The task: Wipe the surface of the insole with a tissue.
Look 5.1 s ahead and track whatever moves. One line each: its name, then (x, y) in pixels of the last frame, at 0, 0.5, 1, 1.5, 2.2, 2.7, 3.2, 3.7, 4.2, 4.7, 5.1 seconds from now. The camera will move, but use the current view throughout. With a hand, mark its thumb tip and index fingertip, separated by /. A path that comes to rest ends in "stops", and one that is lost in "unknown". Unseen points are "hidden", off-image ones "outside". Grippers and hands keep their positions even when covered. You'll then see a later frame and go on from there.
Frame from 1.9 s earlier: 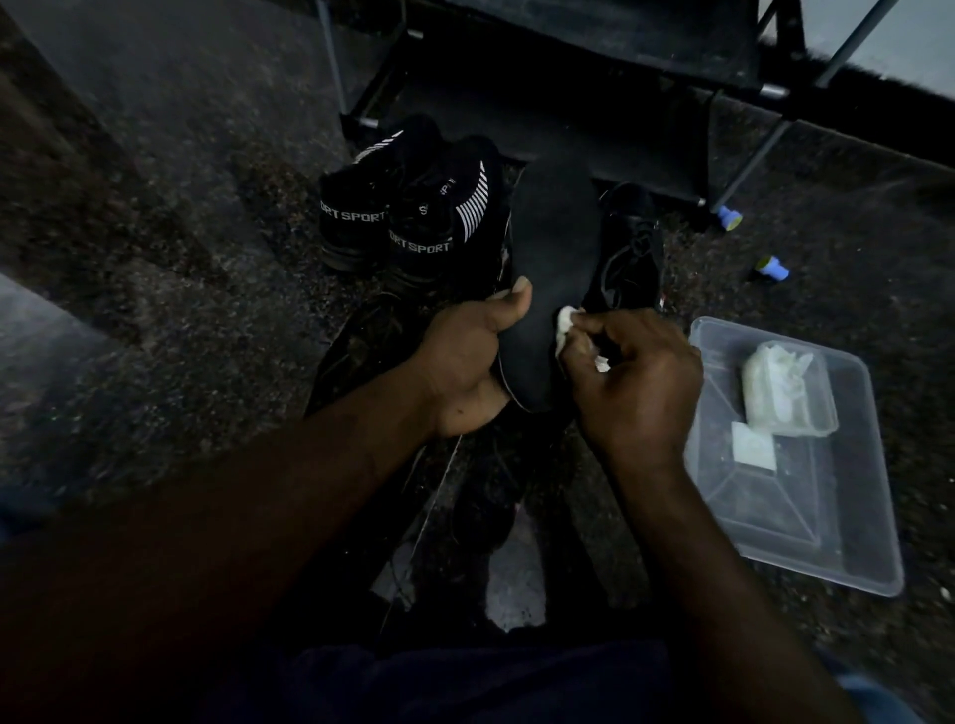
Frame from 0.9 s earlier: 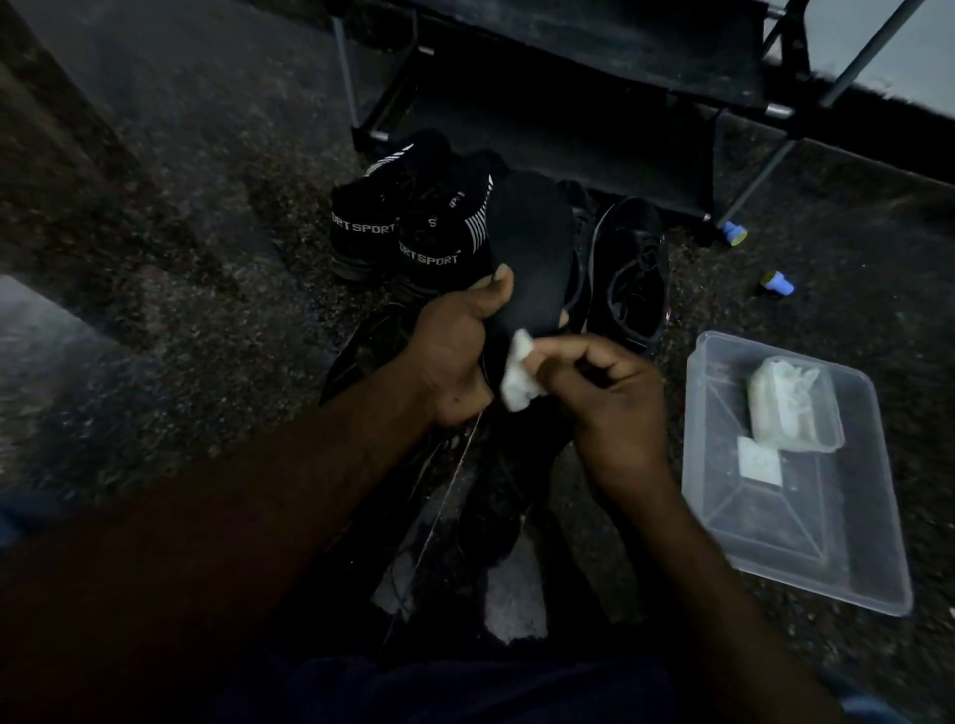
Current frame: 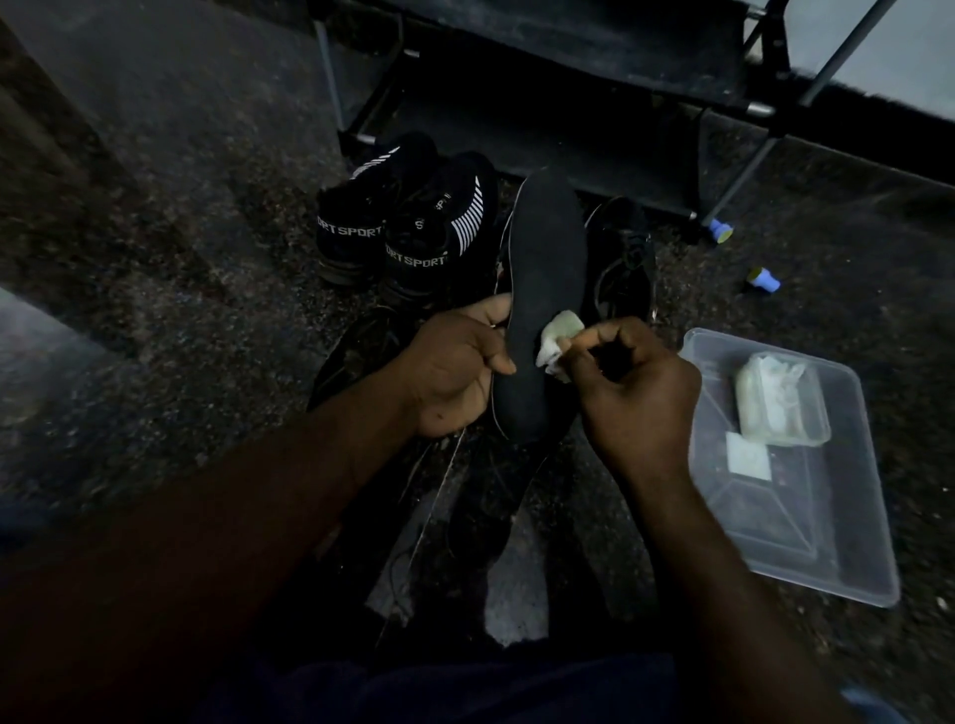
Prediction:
plain black insole: (543, 299) (543, 297) (572, 308) (573, 314) (541, 297) (543, 299) (573, 374) (621, 507) (626, 591) (577, 570) (577, 570)
scuffed black insole: (486, 490) (486, 490) (486, 490) (486, 490) (486, 490) (486, 490) (486, 490) (486, 490) (486, 490) (519, 484) (533, 481)
crumpled white tissue: (558, 340) (532, 355) (543, 344) (570, 340) (544, 347) (532, 361) (648, 345) (662, 431) (597, 467) (587, 465) (581, 438)
left hand: (504, 371)/(549, 310) (503, 375)/(549, 316) (524, 407)/(579, 350) (519, 412)/(581, 339) (498, 377)/(553, 316) (492, 378)/(539, 311) (503, 426)/(561, 368) (544, 510)/(589, 475) (580, 508)/(569, 503) (518, 433)/(489, 391) (544, 432)/(545, 419)
right hand: (571, 341)/(578, 345) (547, 360)/(542, 341) (559, 351)/(553, 332) (582, 344)/(581, 334) (555, 350)/(552, 332) (538, 360)/(536, 346) (660, 338)/(649, 329) (666, 422)/(665, 410) (598, 473)/(613, 456) (587, 458)/(591, 454) (576, 429)/(574, 436)

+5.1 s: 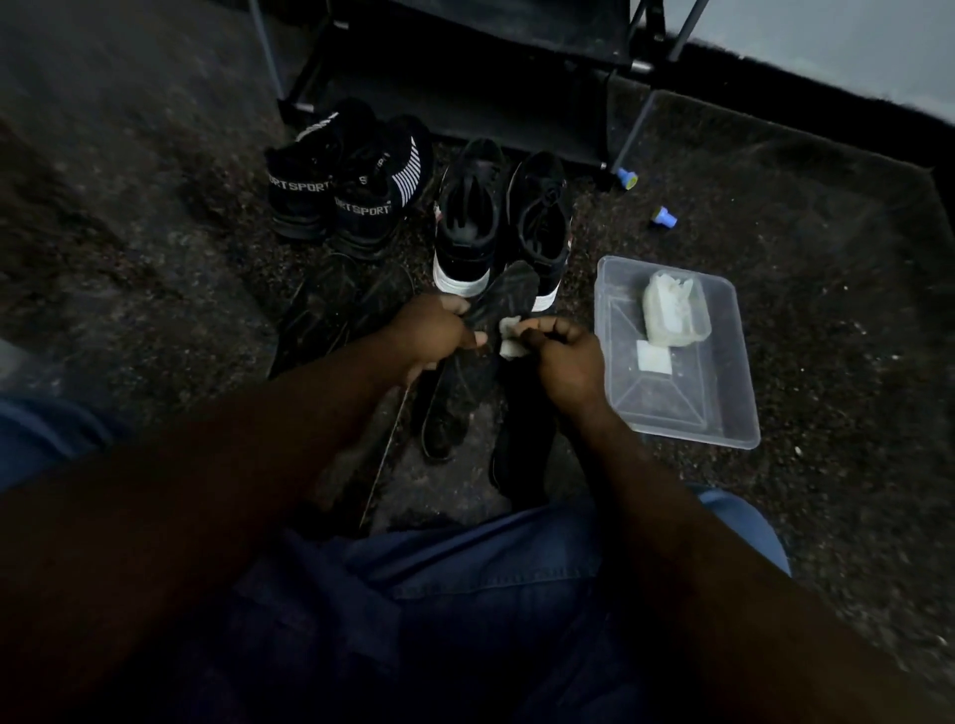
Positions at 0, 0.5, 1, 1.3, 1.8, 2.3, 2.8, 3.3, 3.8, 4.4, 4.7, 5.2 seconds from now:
scuffed black insole: (472, 358) (405, 265) (374, 245) (408, 192) (411, 258) (386, 263) (381, 292) (382, 288) (428, 299) (434, 309) (444, 301) (441, 298)
crumpled white tissue: (512, 337) (485, 253) (456, 226) (463, 153) (474, 211) (452, 148) (405, 161) (414, 150) (439, 150) (431, 155) (473, 148) (471, 150)
left hand: (484, 341)/(484, 330) (411, 133)/(471, 180) (366, 73)/(477, 127) (354, 69)/(473, 114) (398, 100)/(475, 130) (372, 79)/(480, 125) (361, 94)/(481, 136) (379, 93)/(479, 144) (401, 116)/(485, 159) (409, 132)/(489, 173) (411, 132)/(487, 172) (428, 143)/(491, 181)
right hand: (508, 331)/(507, 336) (480, 244)/(484, 235) (444, 209)/(451, 213) (483, 144)/(470, 132) (485, 196)/(481, 194) (459, 162)/(457, 132) (417, 196)/(400, 164) (423, 189)/(406, 176) (434, 177)/(432, 158) (425, 196)/(418, 178) (467, 179)/(466, 167) (465, 178)/(460, 181)

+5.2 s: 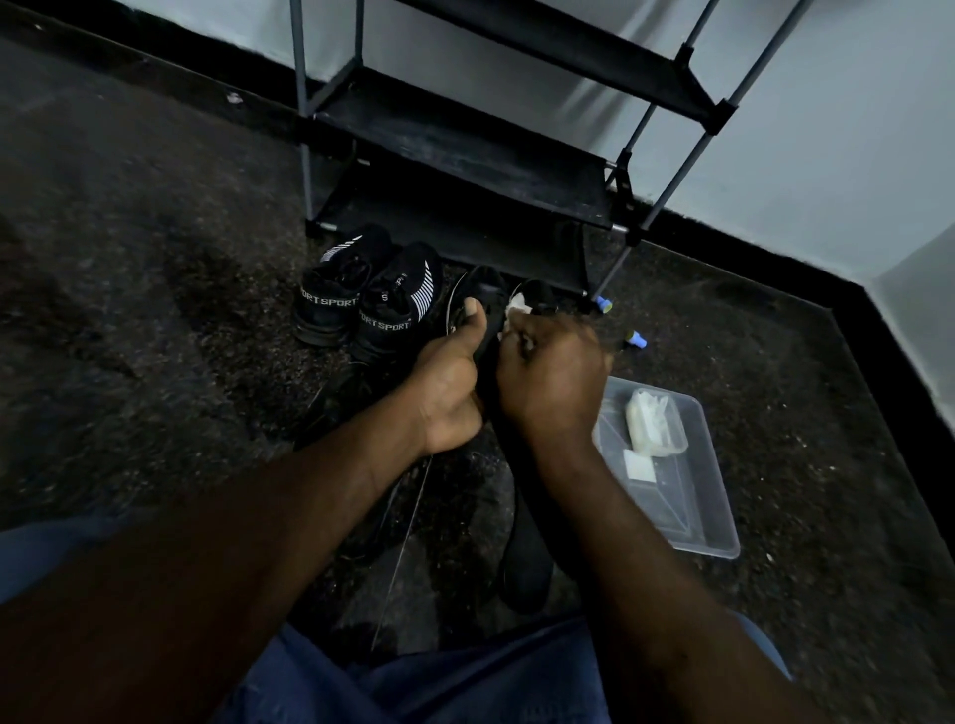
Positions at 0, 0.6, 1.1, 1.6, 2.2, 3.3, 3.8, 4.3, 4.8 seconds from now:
scuffed black insole: (515, 445) (512, 431) (489, 414) (473, 440) (510, 426) (517, 436) (531, 429) (522, 425) (515, 442)
crumpled white tissue: (516, 307) (519, 304) (488, 305) (469, 322) (511, 297) (498, 309) (531, 314) (524, 314) (506, 318)
left hand: (480, 299)/(525, 327) (477, 301)/(527, 323) (463, 284)/(515, 309) (442, 281)/(522, 323) (492, 315)/(523, 324) (493, 360)/(524, 330) (498, 356)/(525, 321) (486, 348)/(514, 314) (497, 373)/(532, 349)
right hand: (513, 331)/(502, 328) (519, 321)/(513, 311) (493, 326)/(488, 319) (468, 351)/(454, 335) (515, 319)/(511, 302) (507, 342)/(488, 314) (535, 337)/(525, 309) (533, 339)/(518, 308) (522, 355)/(503, 318)

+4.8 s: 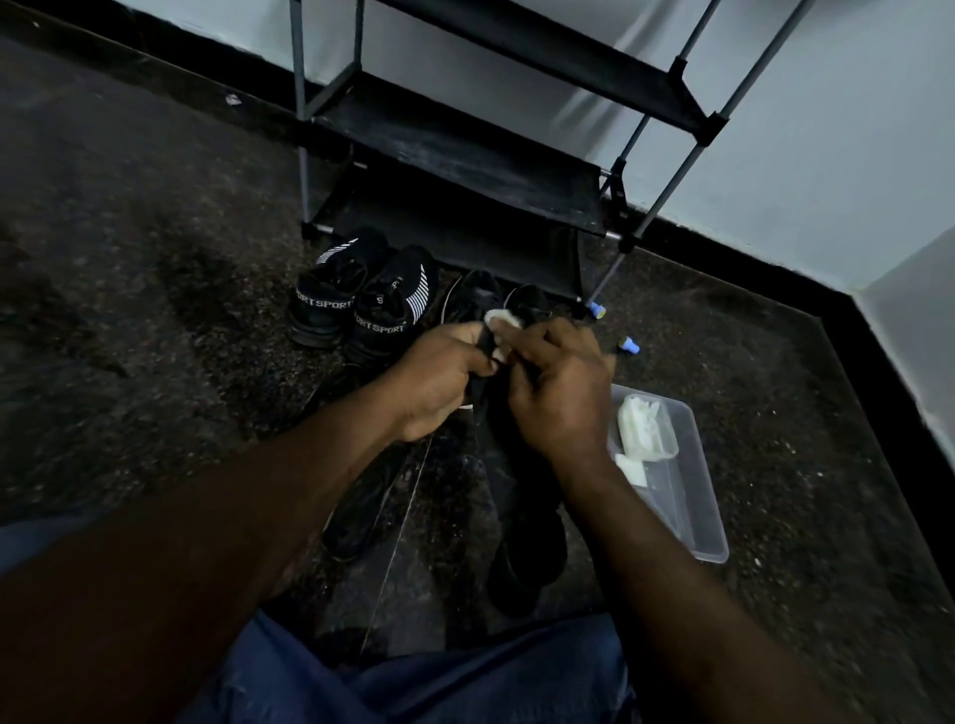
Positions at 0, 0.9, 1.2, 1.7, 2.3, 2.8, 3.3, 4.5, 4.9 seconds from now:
scuffed black insole: (507, 445) (517, 435) (516, 419) (496, 419) (504, 432) (485, 407) (478, 417) (450, 448) (472, 456)
crumpled white tissue: (500, 322) (512, 312) (526, 334) (530, 335) (513, 322) (527, 385) (516, 380) (459, 369) (471, 324)
left hand: (490, 376)/(525, 353) (492, 366)/(526, 342) (485, 353)/(513, 320) (477, 363)/(509, 329) (493, 369)/(532, 341) (475, 358)/(503, 328) (474, 285)/(531, 312) (442, 278)/(520, 323) (446, 287)/(515, 317)
right hand: (515, 359)/(497, 322) (525, 344)/(510, 306) (537, 359)/(521, 321) (538, 351)/(533, 323) (518, 350)/(519, 317) (526, 386)/(534, 376) (517, 382)/(531, 377) (460, 398)/(448, 375) (468, 349)/(460, 339)

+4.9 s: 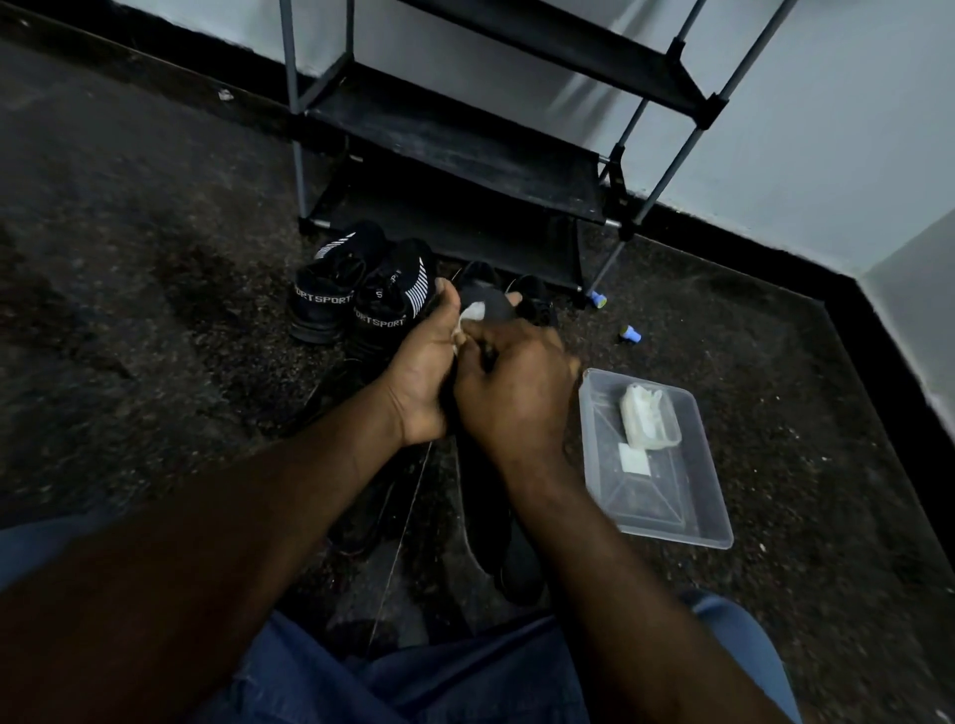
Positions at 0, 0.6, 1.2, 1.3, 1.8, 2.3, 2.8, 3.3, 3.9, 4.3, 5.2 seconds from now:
scuffed black insole: (475, 448) (473, 430) (472, 438) (471, 441) (457, 404) (479, 416) (469, 425) (477, 429) (485, 430) stops
crumpled white tissue: (470, 316) (480, 304) (481, 294) (471, 294) (506, 348) (518, 314) (482, 331) (495, 329) (527, 314) (514, 318) (527, 373)
left hand: (445, 279)/(515, 308) (439, 274)/(508, 295) (452, 278)/(514, 301) (444, 278)/(507, 296) (455, 274)/(500, 299) (485, 301)/(517, 323) (451, 273)/(514, 303) (464, 280)/(517, 306) (476, 286)/(522, 319) (475, 288)/(523, 316) (476, 296)/(526, 330)
right hand: (468, 341)/(459, 332) (484, 326)/(476, 315) (485, 322)/(472, 304) (471, 331)/(458, 312) (514, 353)/(507, 334) (525, 334)/(522, 304) (493, 349)/(489, 332) (497, 349)/(501, 346) (529, 329)/(527, 327) (525, 339)/(520, 329) (533, 386)/(528, 371)

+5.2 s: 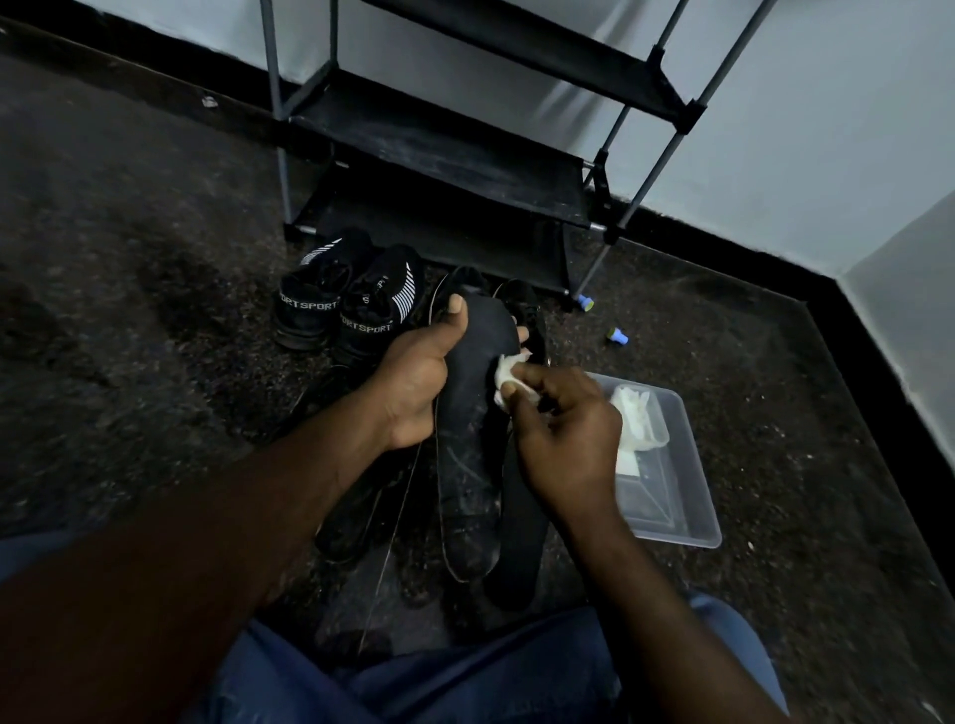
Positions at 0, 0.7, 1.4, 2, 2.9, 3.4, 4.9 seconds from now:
scuffed black insole: (472, 433) (474, 436) (489, 442) (458, 442) (466, 435) (462, 435) (470, 430)
crumpled white tissue: (512, 376) (515, 352) (518, 336) (454, 358) (457, 353) (460, 364) (473, 327)
left hand: (460, 300)/(511, 334) (475, 298)/(501, 336) (467, 305)/(493, 334) (460, 293)/(491, 333) (448, 289)/(495, 326) (452, 292)/(498, 325) (435, 288)/(493, 313)
right hand: (519, 389)/(513, 374) (525, 370)/(523, 363) (530, 358)/(531, 353) (455, 387)/(455, 376) (472, 383)/(464, 365) (475, 389)/(472, 381) (493, 363)/(473, 338)

